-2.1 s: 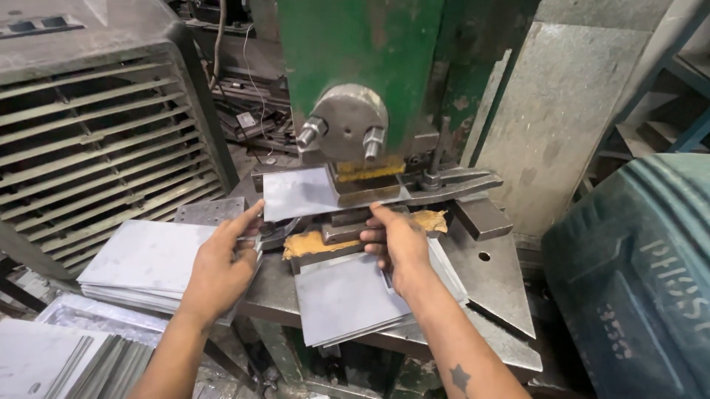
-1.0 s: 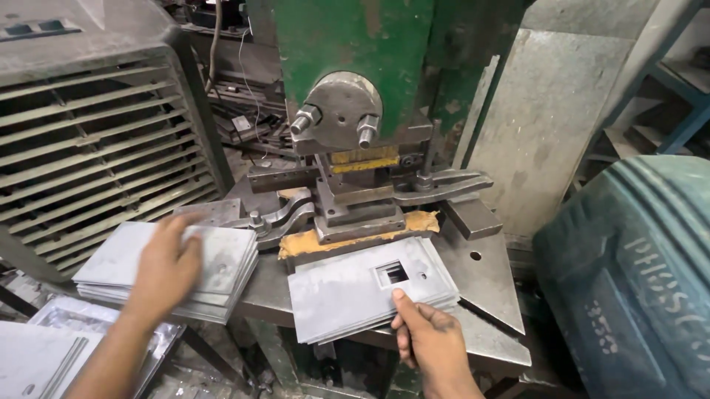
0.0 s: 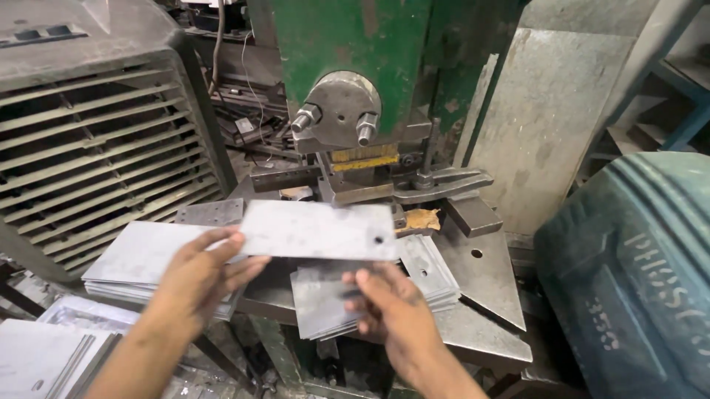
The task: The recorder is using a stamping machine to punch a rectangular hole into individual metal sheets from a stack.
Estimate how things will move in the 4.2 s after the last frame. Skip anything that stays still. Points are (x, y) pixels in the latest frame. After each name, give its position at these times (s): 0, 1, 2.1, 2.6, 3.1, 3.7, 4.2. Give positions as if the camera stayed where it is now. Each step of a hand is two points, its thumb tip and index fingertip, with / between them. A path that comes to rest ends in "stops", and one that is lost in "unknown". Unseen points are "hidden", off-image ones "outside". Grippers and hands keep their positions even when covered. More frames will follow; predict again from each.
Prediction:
grey metal sheet: (318, 231) (332, 199) (329, 200) (328, 197) (331, 202) (370, 288) (368, 291)
grey metal sheet: (159, 254) (159, 254) (159, 254) (159, 254) (159, 254) (176, 256) (130, 259)
left hand: (237, 238)/(239, 232) (261, 248)/(264, 220) (241, 250)/(263, 220) (243, 250)/(264, 215) (244, 256)/(267, 224) (186, 257)/(112, 239) (6, 252)/(31, 256)
right hand: (357, 273)/(353, 271) (365, 213)/(362, 226) (364, 215)/(360, 226) (367, 212)/(361, 223) (368, 211)/(360, 217) (408, 303)/(406, 324) (397, 309)/(390, 328)

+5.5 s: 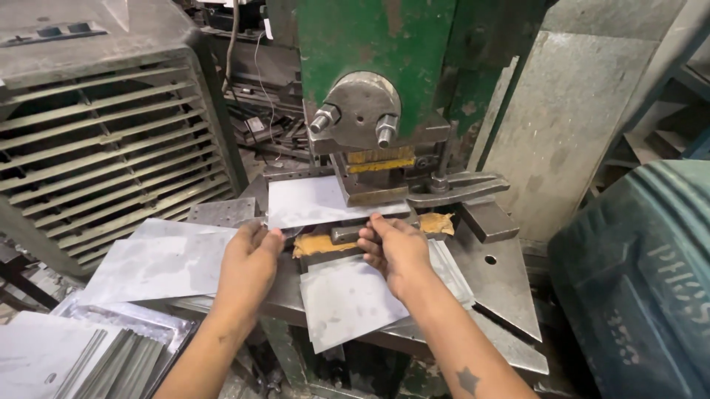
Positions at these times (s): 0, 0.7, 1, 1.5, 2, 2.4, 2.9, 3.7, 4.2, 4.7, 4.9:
grey metal sheet: (336, 201) (334, 200) (330, 203) (339, 200) (340, 202) (340, 199) (339, 195) (373, 287) (374, 287) hidden hidden
left hand: (274, 230)/(273, 225) (267, 251)/(262, 221) (264, 241)/(255, 224) (268, 250)/(265, 219) (263, 250)/(269, 217) (264, 251)/(270, 216) (262, 253)/(266, 212) (257, 246)/(253, 209) (302, 267)/(305, 231) (315, 288)/(303, 278) (323, 278)/(309, 275)
right hand: (376, 215)/(373, 223) (372, 212)/(368, 225) (365, 216)/(361, 232) (379, 212)/(376, 227) (379, 213)/(376, 227) (379, 212)/(377, 225) (379, 210)/(375, 223) (422, 304)/(420, 327) unknown

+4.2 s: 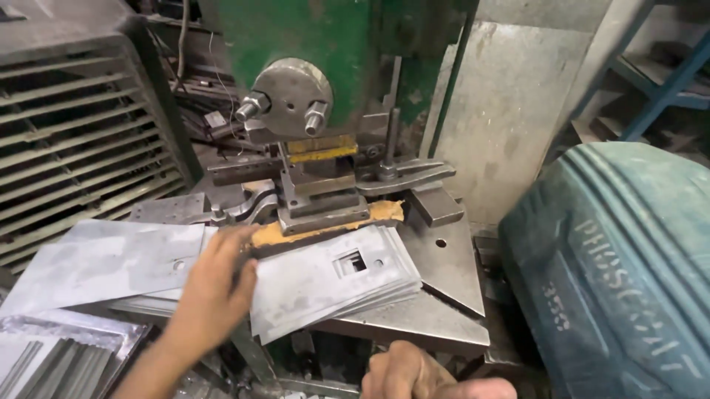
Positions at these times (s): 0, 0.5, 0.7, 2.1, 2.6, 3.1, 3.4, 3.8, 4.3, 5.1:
stack of punched metal sheets: (333, 284) (336, 284) (337, 279) (344, 287) (362, 295) (388, 306) (363, 243) (358, 232) (364, 219) (364, 233)
left hand: (251, 262)/(253, 225) (269, 283)/(260, 274) (278, 272)/(267, 270) (299, 325)/(299, 342) (297, 347)/(320, 361) (383, 296)/(354, 286) (357, 281)/(329, 228) (356, 252)/(309, 196) (357, 239)/(315, 180) (355, 229)/(315, 170)

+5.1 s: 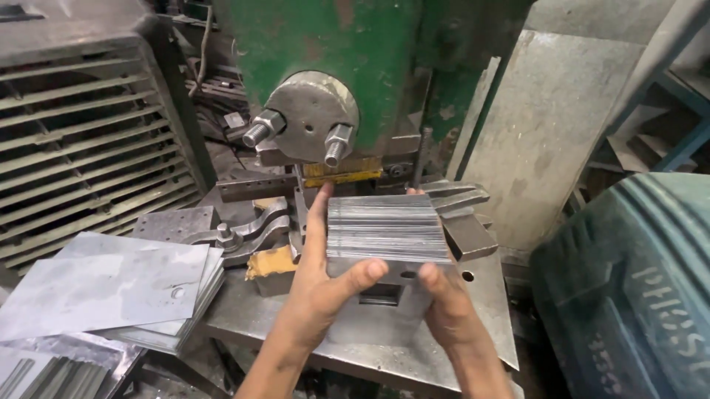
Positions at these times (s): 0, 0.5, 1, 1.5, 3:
stack of punched metal sheets: (384, 264) (386, 266) (386, 245) (383, 255) (387, 248)
left hand: (377, 267)/(332, 189) (384, 256)/(331, 191) (389, 248)/(361, 224) (379, 223)/(334, 195) (372, 279)/(344, 251)
right hand: (422, 273)/(412, 201) (415, 277)/(427, 197) (399, 247)/(407, 228) (407, 233)/(400, 202) (380, 290)/(399, 267)

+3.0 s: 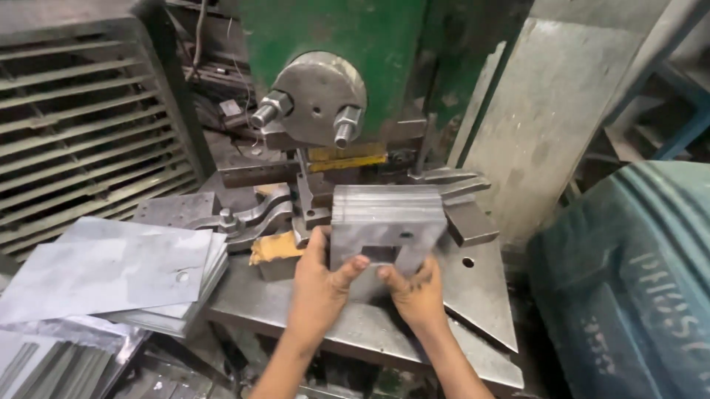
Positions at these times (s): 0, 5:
stack of punched metal sheets: (385, 236) outside
left hand: (371, 266)/(342, 239) (167, 210)/(180, 219)

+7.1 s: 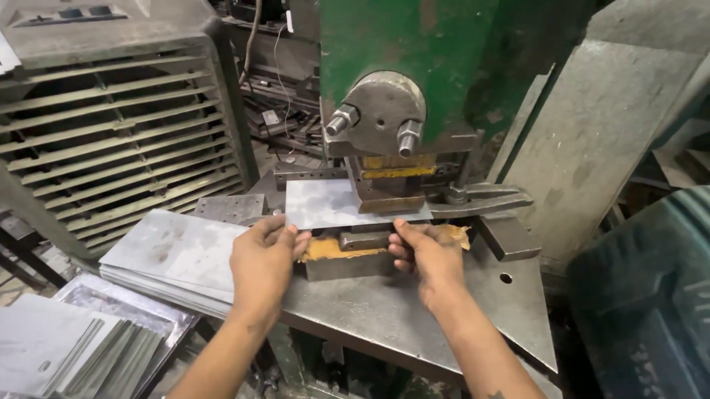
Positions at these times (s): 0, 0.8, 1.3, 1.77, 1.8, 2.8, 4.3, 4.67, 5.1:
grey metal sheet: (357, 204) (356, 202) (357, 202) (359, 200) (360, 200) (400, 287) (404, 312) stops
grey metal sheet: (185, 250) (185, 250) (185, 250) (185, 250) (185, 250) (172, 255) (354, 204) (354, 206) (360, 205)
left hand: (291, 226)/(291, 218) (291, 233)/(270, 218) (292, 233)/(272, 218) (291, 229)/(273, 211) (290, 228)/(274, 209) (146, 255)/(84, 277) (281, 235)/(279, 221) (284, 249)/(284, 223) (266, 248)/(283, 218)
right hand: (402, 221)/(401, 229) (399, 223)/(400, 234) (400, 223)/(400, 234) (402, 221)/(401, 235) (402, 221)/(401, 235) (436, 316)/(434, 326) (389, 227)/(386, 233) (390, 225)/(391, 237) (395, 223)/(395, 237)

